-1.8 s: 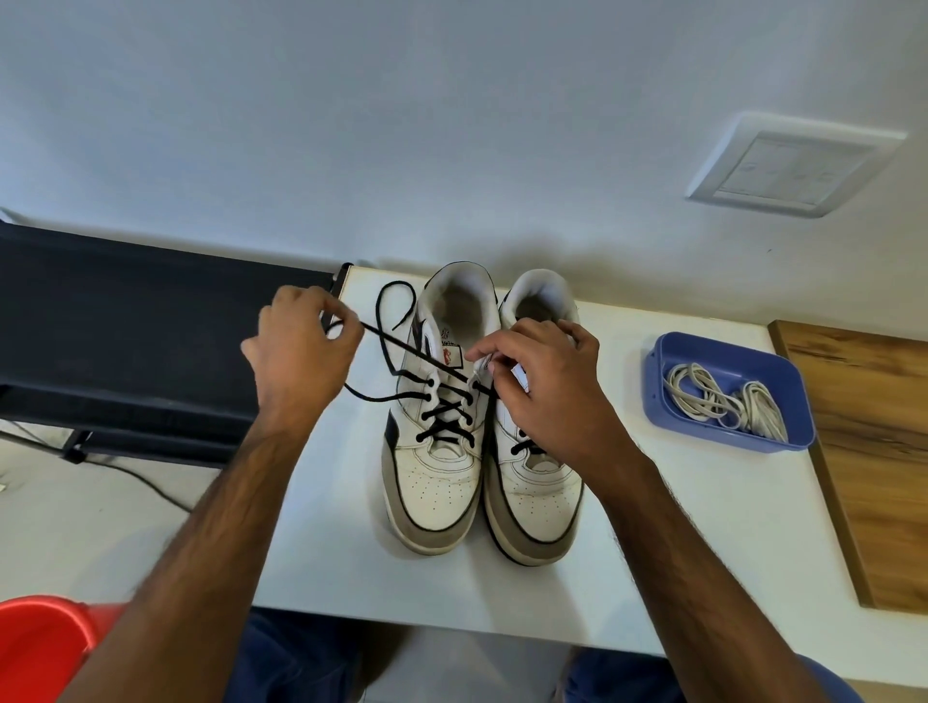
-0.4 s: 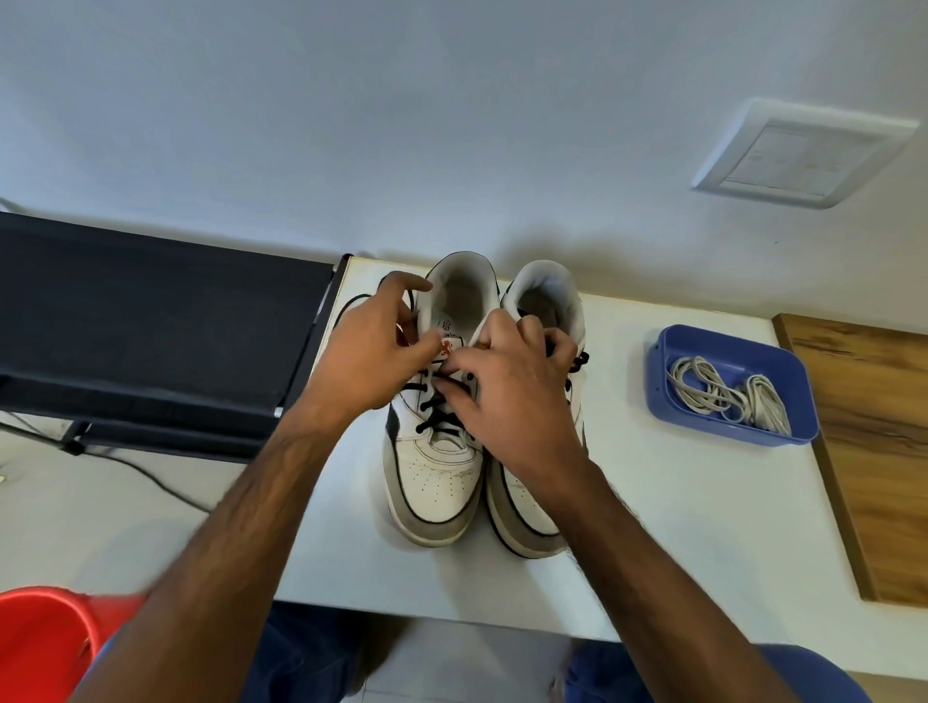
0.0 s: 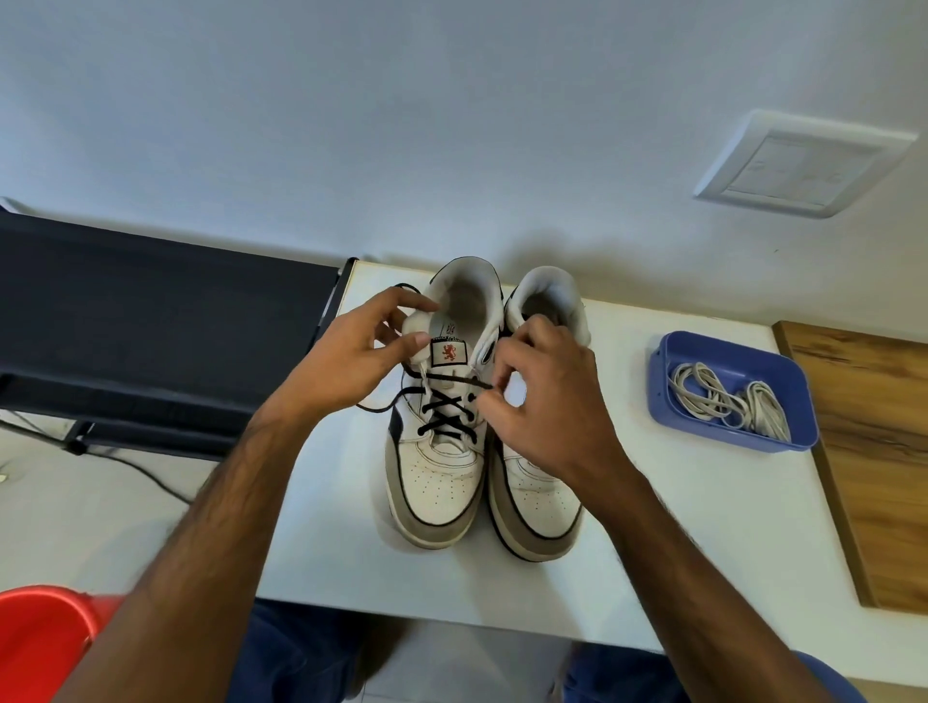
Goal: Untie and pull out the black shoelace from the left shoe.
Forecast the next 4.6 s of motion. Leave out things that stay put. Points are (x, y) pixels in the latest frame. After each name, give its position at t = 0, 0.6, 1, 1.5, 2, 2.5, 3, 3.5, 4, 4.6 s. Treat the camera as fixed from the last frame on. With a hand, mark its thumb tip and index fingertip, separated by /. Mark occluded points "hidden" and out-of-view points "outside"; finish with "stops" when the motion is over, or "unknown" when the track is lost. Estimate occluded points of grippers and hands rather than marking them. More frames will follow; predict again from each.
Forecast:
left hand: (426, 333)/(437, 307) (425, 332)/(436, 307) (426, 332)/(436, 306) (431, 332)/(437, 306) (432, 332)/(437, 307) (429, 332)/(434, 307) (432, 331)/(435, 305) (445, 341)/(445, 315) (443, 389)/(435, 331) (425, 393)/(424, 335)
right hand: (482, 385)/(495, 386) (497, 353)/(503, 352) (438, 376)/(436, 372) (478, 377)/(472, 348) (449, 382)/(448, 365) (535, 370)/(538, 356) (455, 374)/(455, 370) (548, 435)/(559, 446) (455, 400)/(447, 385) (472, 398)/(489, 398)

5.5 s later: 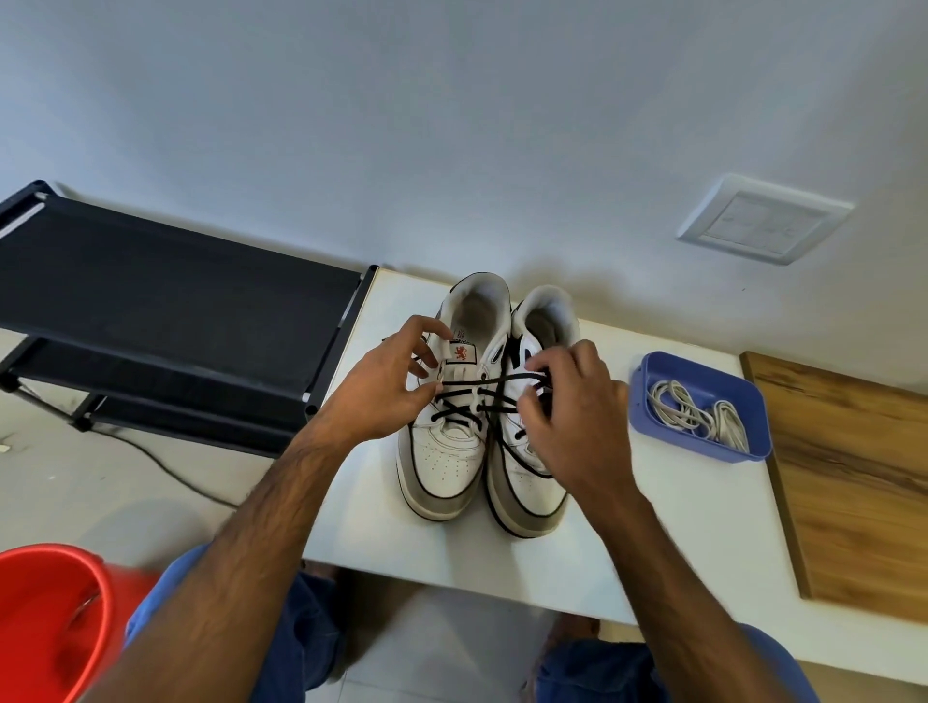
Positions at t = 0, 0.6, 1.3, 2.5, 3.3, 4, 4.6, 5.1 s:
black shoelace: (471, 397) (469, 396) (456, 400) (467, 410) (468, 409) (469, 412) (428, 397) (443, 409)
left hand: (444, 386)/(448, 334) (444, 388)/(447, 334) (446, 389)/(449, 334) (456, 375)/(451, 371) (458, 372)/(455, 365) (469, 390)/(465, 383) (272, 307)/(280, 308) (431, 346)/(406, 306)
right hand: (522, 386)/(524, 369) (533, 373)/(537, 375) (475, 380)/(482, 376) (494, 385)/(473, 364) (521, 393)/(482, 373) (519, 394)/(483, 369) (522, 395)/(480, 370) (467, 394)/(456, 383)

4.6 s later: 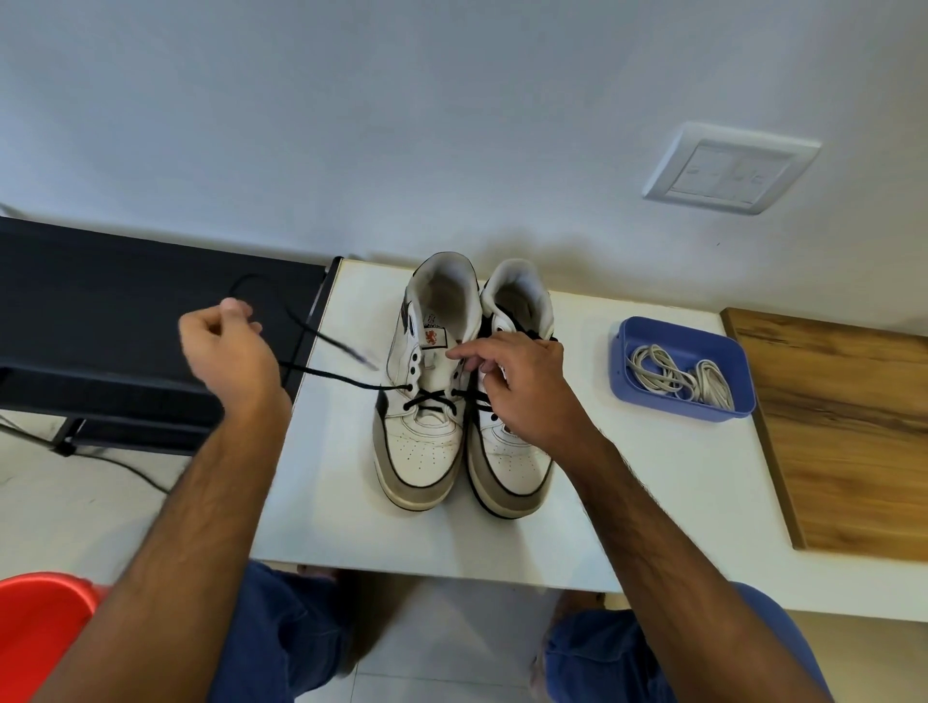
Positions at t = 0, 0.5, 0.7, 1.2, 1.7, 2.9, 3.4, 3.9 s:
black shoelace: (399, 387) (413, 397) (420, 400) (433, 400) (420, 384) (443, 397) (442, 394) (393, 371)
left hand: (222, 310)/(230, 310) (395, 334)/(366, 295) (427, 366)/(421, 344) (434, 394)/(431, 386) (389, 371)/(380, 362) (433, 392)/(433, 379) (429, 390)/(418, 375) (347, 320)/(331, 318)
right hand: (494, 375)/(447, 354) (436, 380)/(424, 370) (434, 385)/(431, 378) (464, 376)/(441, 372) (479, 377)/(436, 368) (492, 389)/(442, 363) stops

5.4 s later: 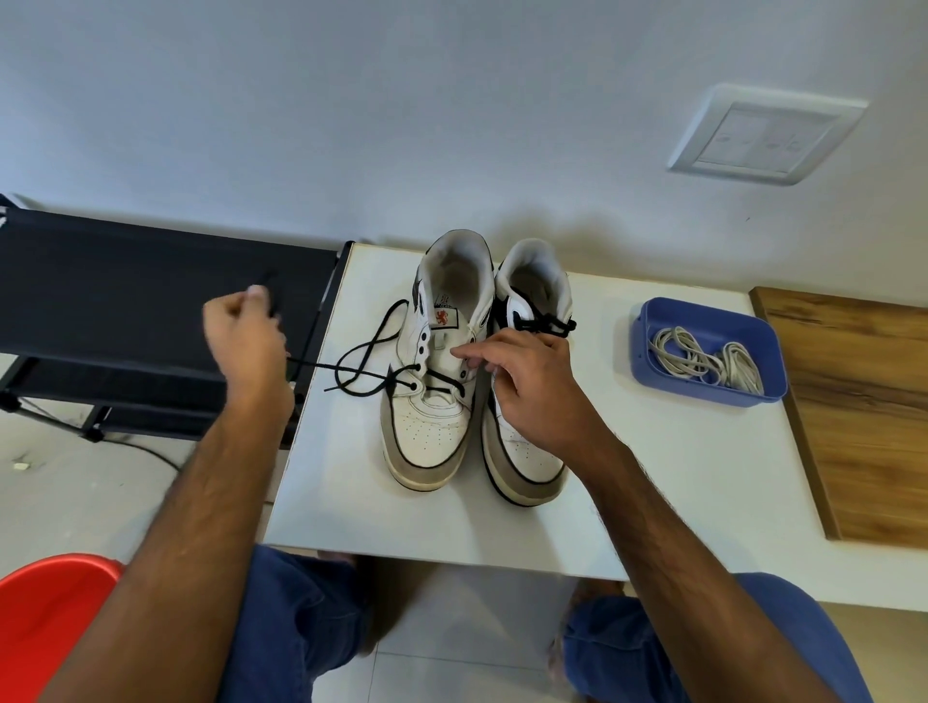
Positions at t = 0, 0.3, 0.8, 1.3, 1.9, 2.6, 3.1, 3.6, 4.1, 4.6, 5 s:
black shoelace: (380, 373) (386, 373) (403, 382) (407, 371) (424, 367) (387, 386) (396, 377) (422, 365) (392, 378) (398, 370) (400, 374)
left hand: (263, 293)/(269, 302) (375, 309)/(350, 317) (429, 332)/(397, 341) (417, 330)/(398, 340) (419, 329)/(399, 338) (378, 393)/(357, 412) (400, 334)/(400, 312) (433, 341)/(403, 304) (413, 342)/(394, 315) stops
right hand: (499, 372)/(453, 349) (440, 359)/(441, 352) (428, 370)/(433, 365) (466, 368)/(465, 354) (534, 350)/(547, 353) (438, 363)/(442, 357) (450, 366)/(451, 357) (489, 346)/(478, 332) (402, 362)/(410, 346) (468, 326)/(454, 330) (433, 352)/(431, 346)

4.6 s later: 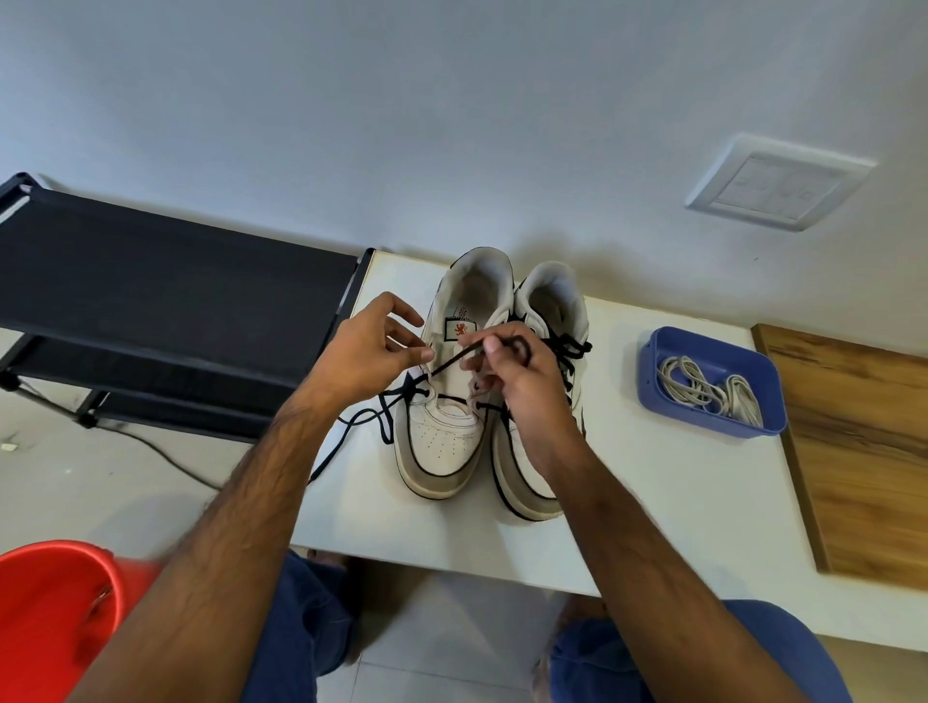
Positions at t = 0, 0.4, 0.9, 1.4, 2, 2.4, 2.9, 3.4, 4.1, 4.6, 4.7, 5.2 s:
black shoelace: (423, 378) (423, 382) (423, 392) (461, 404) (455, 402) (462, 403) (453, 403) (449, 396) (446, 375) (449, 376) (449, 374) (437, 389)
left hand: (436, 352)/(418, 324) (437, 353)/(420, 325) (436, 352)/(418, 324) (443, 400)/(415, 402) (421, 357)/(401, 357) (448, 383)/(418, 390) (444, 404)/(454, 380) (456, 408)/(455, 385) (443, 387)/(446, 382) (434, 365)/(445, 382) (436, 364)/(446, 383) (449, 369)/(450, 384)
right hand: (493, 341)/(481, 344) (458, 364)/(455, 358) (512, 355)/(514, 370) (508, 456)/(473, 438) (500, 438)/(461, 372) (501, 393)/(470, 380) (456, 389)/(458, 374) (450, 386)/(454, 387) (445, 368)/(448, 370) (461, 391)/(461, 383) (462, 386)/(464, 381) (456, 406)/(463, 396)

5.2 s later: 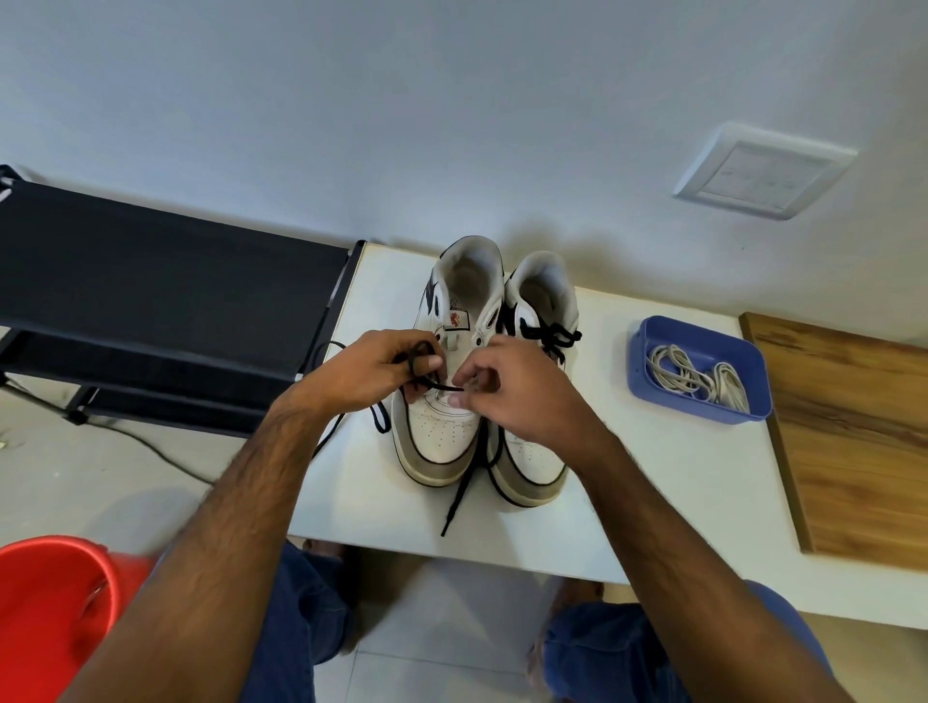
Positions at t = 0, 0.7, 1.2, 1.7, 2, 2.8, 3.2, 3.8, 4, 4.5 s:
black shoelace: (429, 380) (433, 370) (422, 350) (435, 372) (433, 369) (431, 329) (435, 351) (428, 346) (429, 338) (438, 353)
left hand: (441, 359)/(442, 374) (433, 354)/(437, 371) (439, 357)/(442, 372) (427, 356)/(437, 377) (424, 356)/(430, 375) (438, 357)/(441, 374) (436, 357)/(439, 372) (431, 369)/(436, 373) (425, 389)/(432, 368) (418, 380)/(405, 377)
right hand: (448, 396)/(455, 386) (459, 389)/(460, 375) (457, 322)/(459, 317) (450, 398)/(454, 390) (445, 383)/(447, 378) (479, 301)/(480, 298) (460, 390)/(460, 374) (436, 362)/(437, 363) (503, 339)/(509, 335) (466, 375)/(449, 356)

